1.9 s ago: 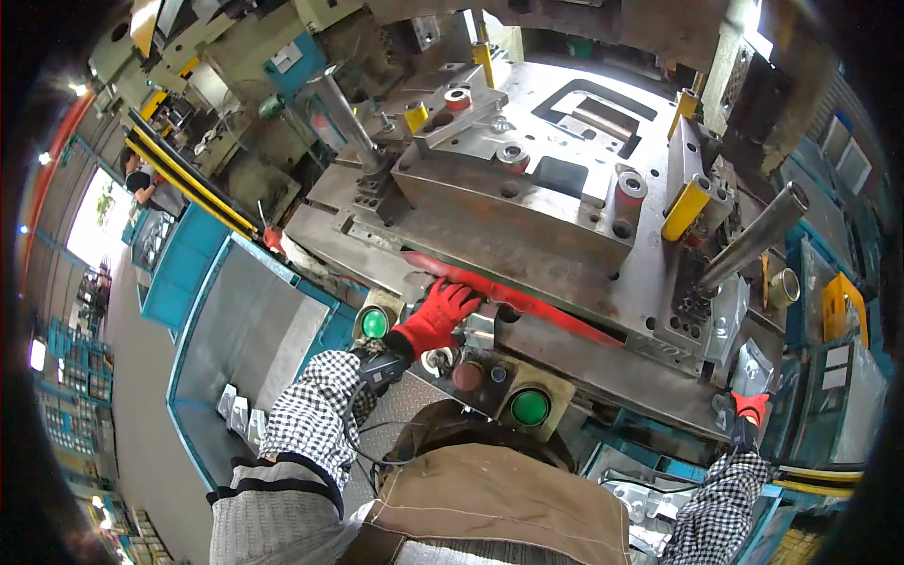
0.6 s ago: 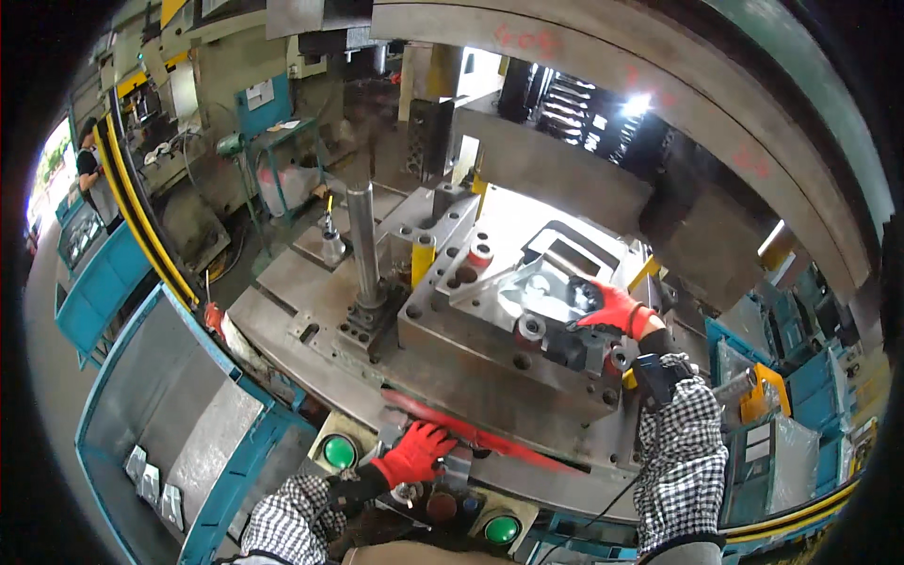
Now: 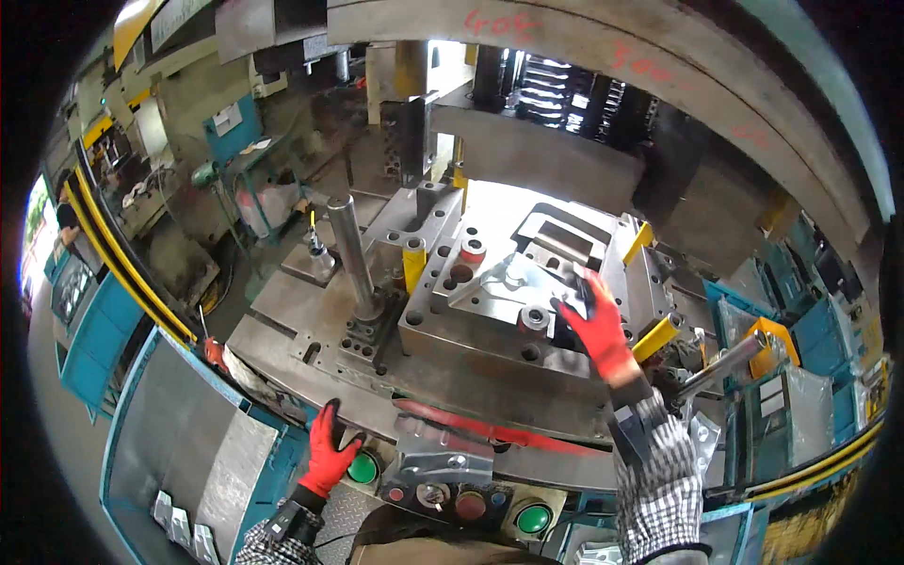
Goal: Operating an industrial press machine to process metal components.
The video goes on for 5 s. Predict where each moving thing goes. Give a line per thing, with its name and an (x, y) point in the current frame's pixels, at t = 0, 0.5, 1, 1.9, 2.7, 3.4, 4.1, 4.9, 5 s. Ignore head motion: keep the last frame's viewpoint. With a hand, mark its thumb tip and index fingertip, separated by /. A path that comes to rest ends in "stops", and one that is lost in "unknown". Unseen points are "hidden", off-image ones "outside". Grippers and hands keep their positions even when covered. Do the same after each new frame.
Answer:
stamped metal bracket: (525, 287) (539, 291) (539, 291) (539, 291) (565, 288) (478, 480) (467, 451) stops
stamped metal bracket: (703, 438) (703, 438) (703, 438) (703, 438) (703, 438) (705, 433) (709, 458) (639, 352) (631, 336)
left hand: (358, 447)/(333, 409) (355, 468)/(347, 449) (355, 464)/(346, 445) (363, 433)/(362, 411) (568, 308)/(599, 265) (476, 511)/(506, 460) (463, 481)/(488, 436) (455, 471)/(470, 434) (455, 471)/(470, 435)
right hand: (548, 327)/(563, 290) (528, 520)/(555, 503) (527, 515)/(557, 502) (525, 515)/(552, 498) (652, 545)/(653, 538) (686, 456)/(719, 450) (716, 461)/(744, 459) (633, 408)/(662, 332) (628, 390)/(653, 318)

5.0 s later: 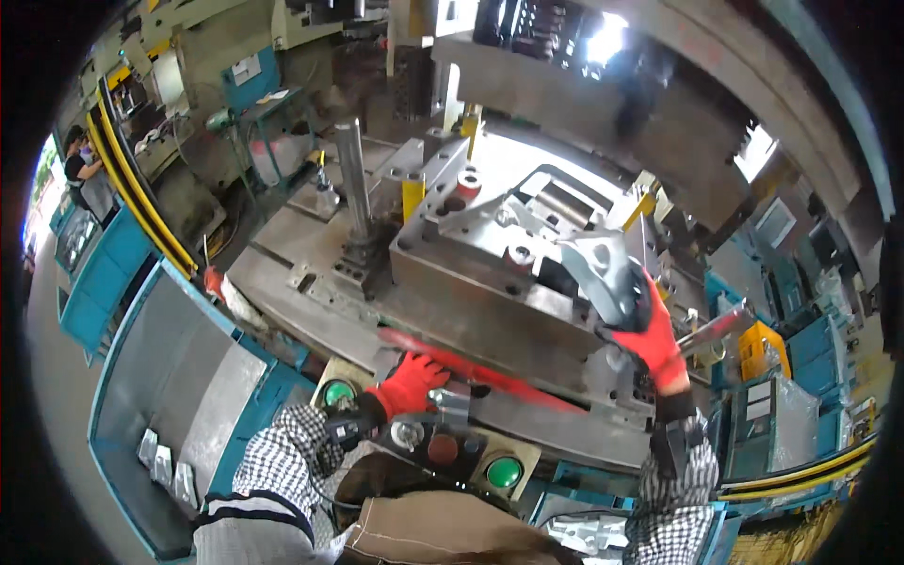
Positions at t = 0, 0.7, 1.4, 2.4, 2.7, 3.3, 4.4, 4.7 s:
stamped metal bracket: (441, 397) (429, 389) (420, 387) (424, 402) stops
stamped metal bracket: (603, 278) (528, 236) (519, 232) stops
left hand: (426, 409)/(445, 373) (418, 394)/(425, 357) (386, 396)/(377, 368) (337, 400)/(326, 375) (335, 399)/(327, 375) (331, 395)/(328, 377) (434, 375)/(439, 356) (458, 362)/(465, 349)
right hand: (598, 334)/(628, 266) (550, 243)/(550, 223) (466, 405)/(469, 399) (508, 476)/(524, 457) (503, 474)/(524, 458) (496, 471)/(518, 457) (527, 407)/(532, 400) (528, 419)/(536, 409)

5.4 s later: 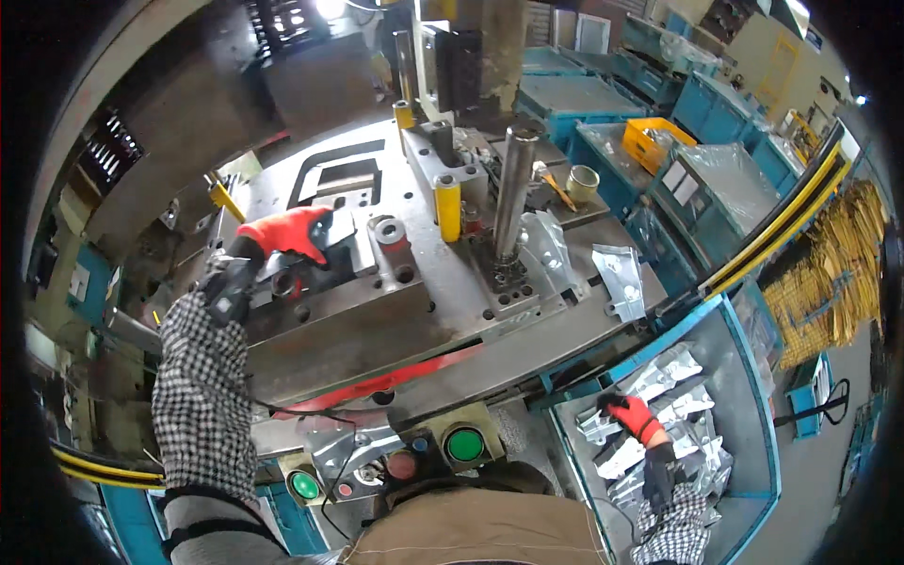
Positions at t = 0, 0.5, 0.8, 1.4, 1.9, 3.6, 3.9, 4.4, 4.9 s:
stamped metal bracket: (308, 240) (357, 435) (357, 451) (370, 438) (363, 435) (351, 442) stops
stamped metal bracket: (619, 281) (612, 268) (612, 263) (620, 262) (627, 286) (300, 231) (323, 233) (322, 242) (322, 242)
left hand: (317, 265)/(327, 209) (358, 470)/(347, 395) (381, 478)/(366, 427) (373, 462)/(369, 411) (362, 450)/(356, 407) (300, 519)/(272, 498) (305, 524)/(275, 505) (290, 504)/(253, 493) (310, 486)/(291, 473)
right hand: (600, 407)/(600, 399) (610, 298)/(642, 281) (606, 291)/(637, 275) (622, 286)/(645, 278) (646, 298)/(637, 294) (297, 233)/(285, 219) (318, 234)/(308, 221) (376, 359)/(355, 331) (467, 435)/(492, 395)

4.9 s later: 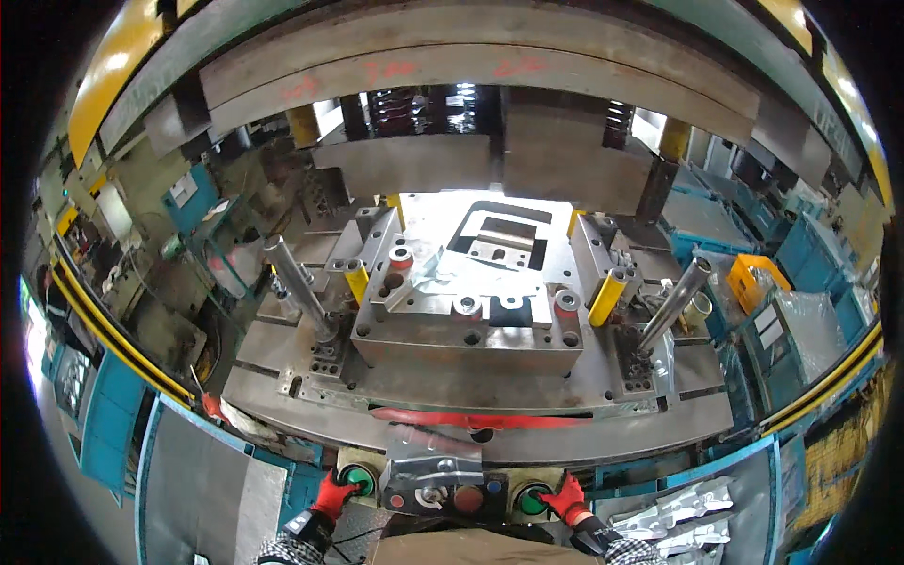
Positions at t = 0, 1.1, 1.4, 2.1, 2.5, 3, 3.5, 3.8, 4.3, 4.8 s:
stamped metal bracket: (473, 280) (473, 280) (473, 280) (460, 279) (454, 351) (455, 471) (438, 460) (434, 468) (445, 462) (448, 464)
stamped metal bracket: (661, 353) (661, 353) (661, 353) (661, 353) (662, 345) (657, 332) (667, 330) (688, 375) (496, 281) (469, 276)
left hand: (358, 482)/(342, 463) (357, 481)/(345, 466) (358, 455)/(364, 440) (493, 300)/(511, 258) (484, 395)/(507, 305) (464, 490)/(481, 445) (435, 477)/(446, 434) (422, 475)/(428, 434) (429, 468)/(434, 427) (429, 475)/(433, 435)
right hand: (529, 495)/(564, 468) (529, 493)/(564, 468) (533, 494)/(568, 469) (657, 501)/(672, 492) (650, 364)/(678, 337) (655, 350)/(667, 330) (652, 358)/(685, 328) (695, 412)/(706, 367) (532, 329)/(512, 251) (474, 278)/(469, 253)

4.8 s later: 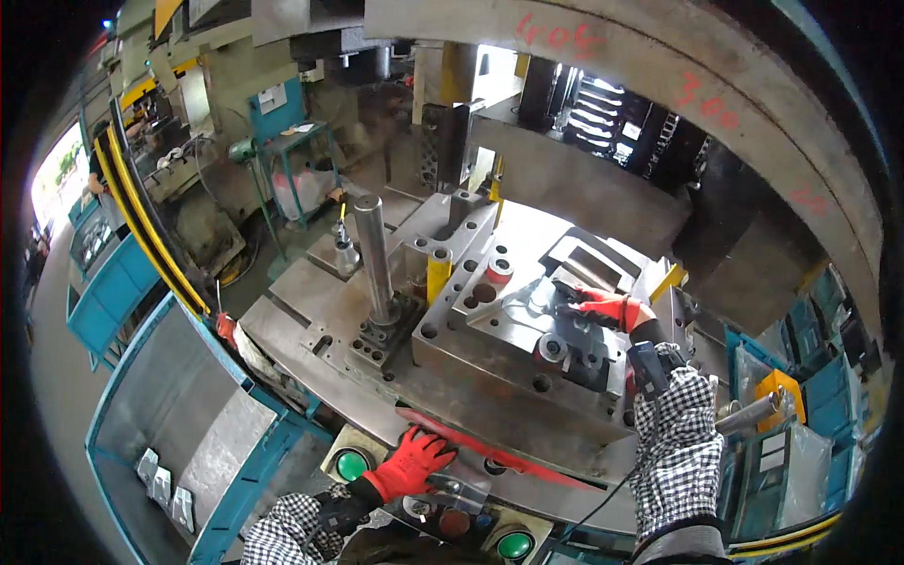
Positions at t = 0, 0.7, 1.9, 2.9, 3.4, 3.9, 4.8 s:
stamped metal bracket: (548, 307) (549, 310) hidden (554, 317) (571, 316) (451, 501) (447, 481)
stamped metal bracket: hidden (687, 465) (687, 465) (687, 465) (686, 456) (681, 432) (701, 490)
left hand: (430, 490)/(452, 453) (343, 453)/(335, 427) (348, 455)/(345, 439) (578, 356)/(598, 326) (578, 381)/(635, 290) (448, 537)/(483, 491) (421, 491)/(459, 458)
right hand: (561, 318)/(562, 287) (537, 554)/(550, 528) (507, 534)/(548, 519) outside (673, 490)/(705, 476) (670, 448)/(695, 429) (670, 559)/(711, 494)

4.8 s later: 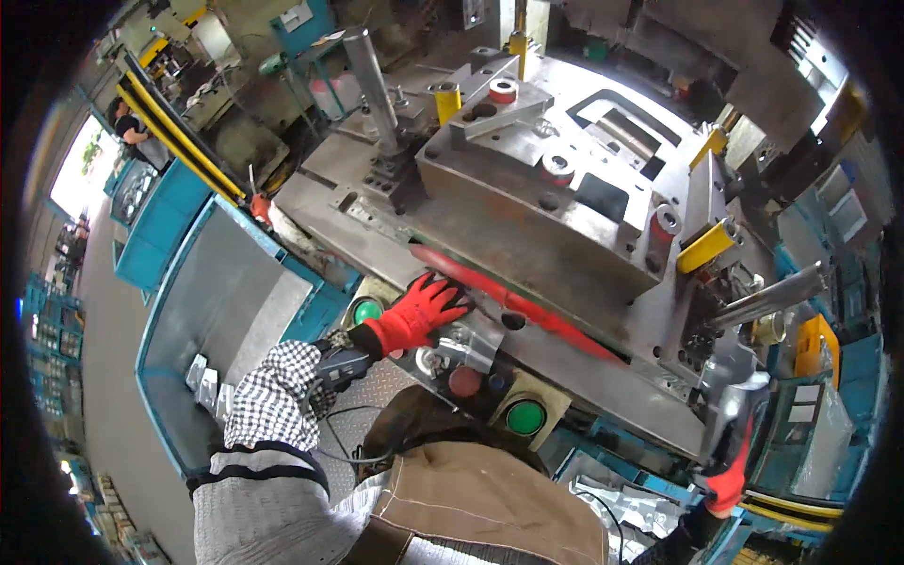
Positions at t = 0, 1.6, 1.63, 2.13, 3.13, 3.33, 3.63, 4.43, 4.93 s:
stamped metal bracket: (732, 388) (572, 146) (572, 146) (572, 146) (572, 146) (572, 146) (579, 148) (492, 253) (470, 360)
stamped metal bracket: hidden (721, 362) (721, 362) (721, 362) (721, 362) (721, 362) (721, 362) (726, 339) (721, 326)
left hand: (430, 344)/(469, 305) (364, 312)/(361, 296) (362, 315)/(359, 297) (366, 319)/(360, 298) (358, 294)/(357, 278) (449, 209)/(474, 189) (584, 178)/(619, 141) (486, 308)/(534, 210) (465, 387)/(508, 347)
right hand: (683, 475)/(742, 402) (527, 429)/(554, 402) (524, 425)/(555, 401) (521, 419)/(559, 406) (519, 418)/(559, 404) (526, 424)/(561, 410) (540, 455)/(554, 442) (708, 362)/(738, 348) (708, 346)/(734, 327)

